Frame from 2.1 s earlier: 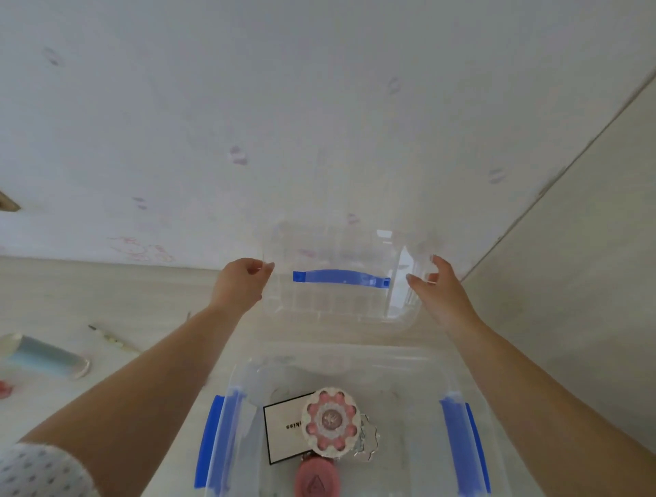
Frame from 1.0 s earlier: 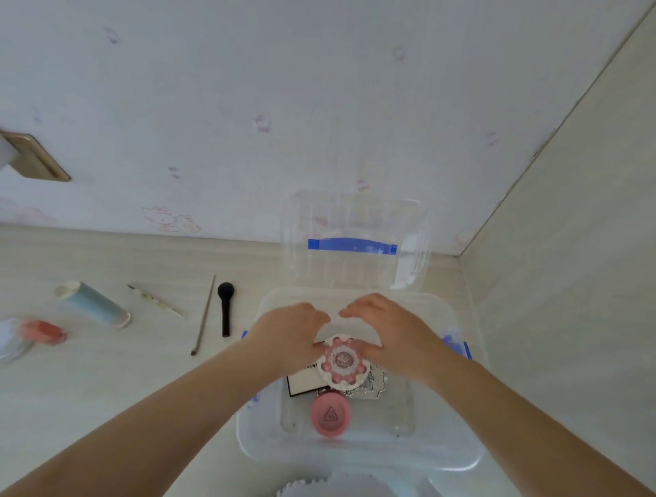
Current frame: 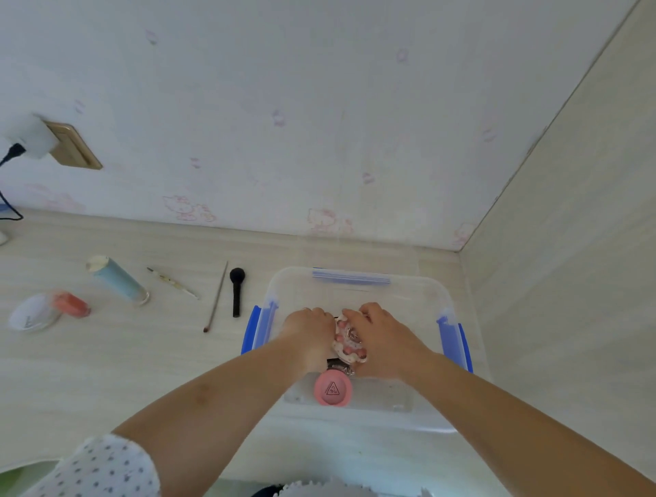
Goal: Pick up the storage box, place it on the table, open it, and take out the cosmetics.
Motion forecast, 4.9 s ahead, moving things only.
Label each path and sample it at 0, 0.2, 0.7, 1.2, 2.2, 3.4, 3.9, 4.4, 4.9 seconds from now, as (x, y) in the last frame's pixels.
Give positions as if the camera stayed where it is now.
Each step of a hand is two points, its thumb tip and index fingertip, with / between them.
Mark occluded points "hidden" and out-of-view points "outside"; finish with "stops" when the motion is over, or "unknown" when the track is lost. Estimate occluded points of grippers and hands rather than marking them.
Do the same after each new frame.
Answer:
cream rectangular palette with black edges: (320, 354) (332, 323) (227, 292) (63, 375) (47, 363) (35, 370) stops
pink and white cake-shaped compact: (350, 339) (368, 317) (307, 282) (130, 334) (91, 356) stops
round pink blush compact: (333, 388) (333, 388) (333, 388) (333, 388) (333, 388) (333, 388) (330, 399) (329, 358) (203, 293)
ornate white and blue palette: (343, 367) (343, 367) (343, 367) (343, 367) (343, 367) (343, 367) (355, 359) (353, 333) (270, 284)
left hand: (323, 349)/(323, 316) (329, 337)/(328, 303) (230, 321)/(196, 298) (68, 396)/(35, 385) (59, 379)/(20, 362) (334, 358)/(340, 336) (346, 383)/(327, 347) (331, 338)/(330, 324) (200, 285)/(210, 278)
right hand: (349, 365)/(343, 304) (361, 349)/(362, 281) (299, 318)/(296, 235) (130, 367)/(114, 291) (90, 383)/(96, 338) (362, 360)/(354, 332) (363, 374)/(358, 335) (358, 353)/(365, 324) (272, 318)/(296, 277)

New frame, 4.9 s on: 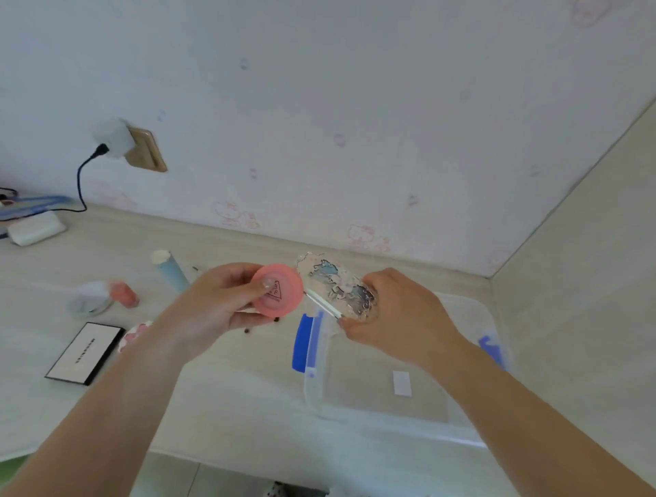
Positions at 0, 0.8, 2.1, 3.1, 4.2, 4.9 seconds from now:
clear lid with blue handle: (386, 286) (386, 286) (386, 286) (384, 290) (398, 255) (403, 336)
round pink blush compact: (277, 290) (176, 368) (183, 354) hidden hidden (201, 360)
ornate white and blue palette: (338, 287) (226, 350) (230, 348) (247, 349) stops
left hand: (273, 282)/(281, 277) (172, 370)/(176, 358) (199, 345)/(166, 321) (335, 259)/(327, 248) (336, 234)/(336, 215) (312, 306)/(322, 300)
right hand: (336, 319)/(355, 284) (214, 371)/(256, 355) (226, 351)/(263, 327) (437, 268)/(450, 268) (485, 269)/(483, 251) (519, 353)/(509, 337)

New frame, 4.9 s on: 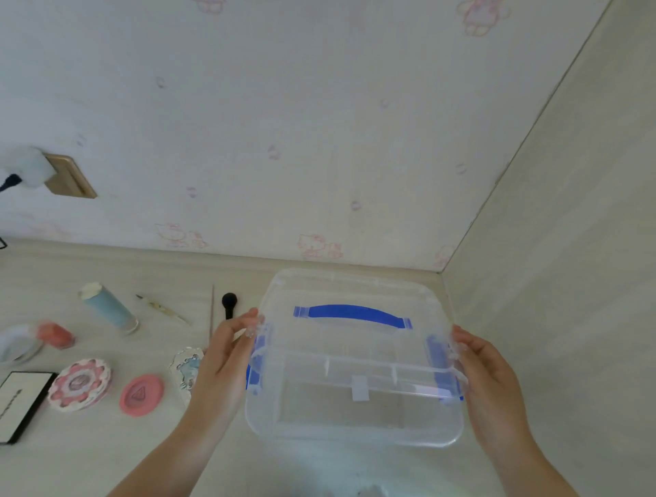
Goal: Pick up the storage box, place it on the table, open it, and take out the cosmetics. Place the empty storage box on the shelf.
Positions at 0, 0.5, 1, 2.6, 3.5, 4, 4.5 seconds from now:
clear plastic storage box with blue latches: (355, 364) (355, 364) (355, 364) (356, 378) (473, 160) hidden hidden
clear lid with blue handle: (355, 343) (353, 359) (348, 359) (354, 363) hidden hidden hidden
left hand: (252, 326)/(262, 319) (266, 395)/(274, 373) (271, 363)/(272, 352) (266, 389)/(271, 384) (200, 44)/outside unknown
right hand: (459, 346)/(450, 332) (444, 390)/(443, 368) (431, 375)/(446, 365) (441, 392)/(428, 386) outside unknown

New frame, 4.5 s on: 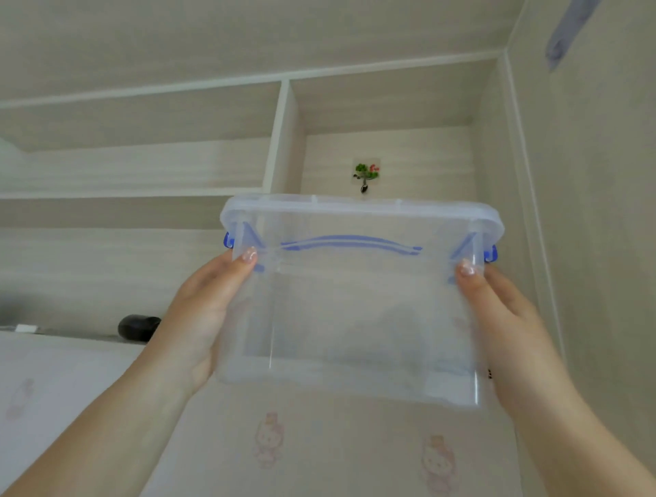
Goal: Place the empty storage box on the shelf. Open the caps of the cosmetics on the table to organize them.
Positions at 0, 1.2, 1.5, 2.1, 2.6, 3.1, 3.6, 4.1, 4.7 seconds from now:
clear plastic storage box with blue latches: (357, 299) (344, 310) (344, 310) (341, 326) hidden hidden hidden hidden hidden
clear lid with blue handle: (361, 213) (344, 263) (343, 264) (340, 302) hidden hidden hidden hidden hidden
left hand: (257, 251)/(274, 255) (285, 292)/(287, 276) (291, 300)/(288, 293) outside outside outside outside outside outside
right hand: (461, 259)/(438, 252) (395, 298)/(402, 281) (397, 299)/(410, 285) outside outside outside outside outside outside

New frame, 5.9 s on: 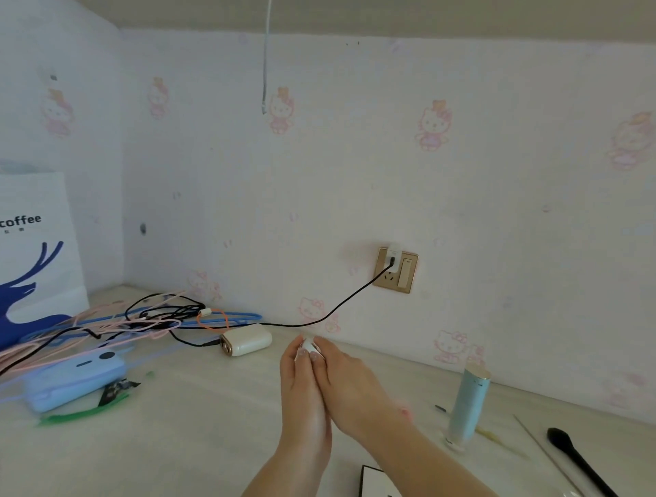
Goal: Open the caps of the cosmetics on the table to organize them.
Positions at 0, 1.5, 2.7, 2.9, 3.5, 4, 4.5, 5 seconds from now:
round white and silver cushion compact: (310, 350) (323, 395) (306, 403) stops
coral lip tint bottle: (396, 438) (396, 438) (396, 438) (396, 438) (393, 432) (391, 417) (386, 418) (380, 415)
left hand: (305, 348)/(312, 330) (343, 422)/(314, 394) (315, 414)/(281, 376) (318, 395)/(288, 357) (400, 444)/(395, 419) (410, 428)/(398, 417) (407, 431)/(397, 417) (397, 426)/(386, 417)
right hand: (312, 348)/(309, 332) (367, 352)/(351, 351) (336, 376)/(347, 371) (343, 360)/(354, 339) (400, 407)/(387, 393) (399, 399)/(424, 426) (394, 401)/(409, 409) (392, 402)/(400, 388)

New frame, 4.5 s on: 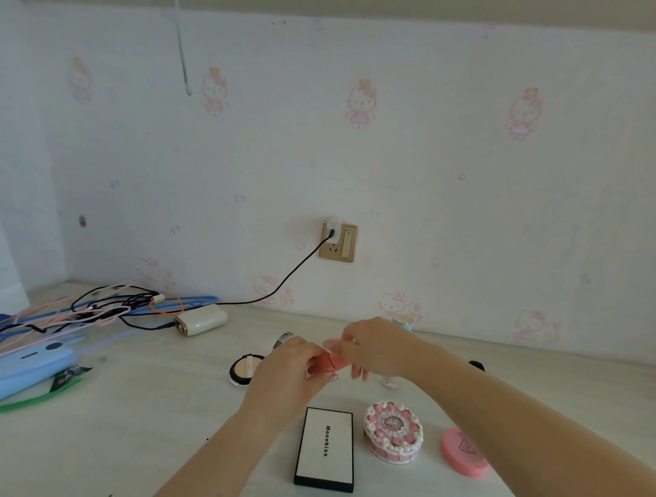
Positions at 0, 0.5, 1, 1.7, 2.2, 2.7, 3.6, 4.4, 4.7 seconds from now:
coral lip tint bottle: (322, 364) (316, 362) (317, 369) (302, 382) (298, 371) (298, 363) hidden (302, 365) (302, 365)
coral lip tint cap with applicator: (339, 359) (334, 357) (337, 357) (334, 362) (323, 371) (318, 367) hidden (322, 366) (322, 366)
light blue cosmetic bottle: (392, 373) (392, 373) (392, 373) (392, 373) (392, 373) (392, 373) (392, 373) (393, 362) (389, 348)
left hand: (337, 371)/(330, 361) (329, 368)/(321, 363) (329, 373)/(320, 383) (307, 383)/(308, 391) (303, 368)/(300, 377) (304, 364)/(300, 366) (349, 355)/(348, 334) (398, 349)/(396, 338) (398, 336)/(397, 326)
right hand: (323, 347)/(341, 354) (322, 348)/(334, 338) (346, 356)/(335, 349) (326, 373)/(330, 363) (316, 374)/(319, 369) (313, 370)/(317, 364) (398, 355)/(389, 336) (387, 341)/(397, 326) (387, 323)/(394, 316)

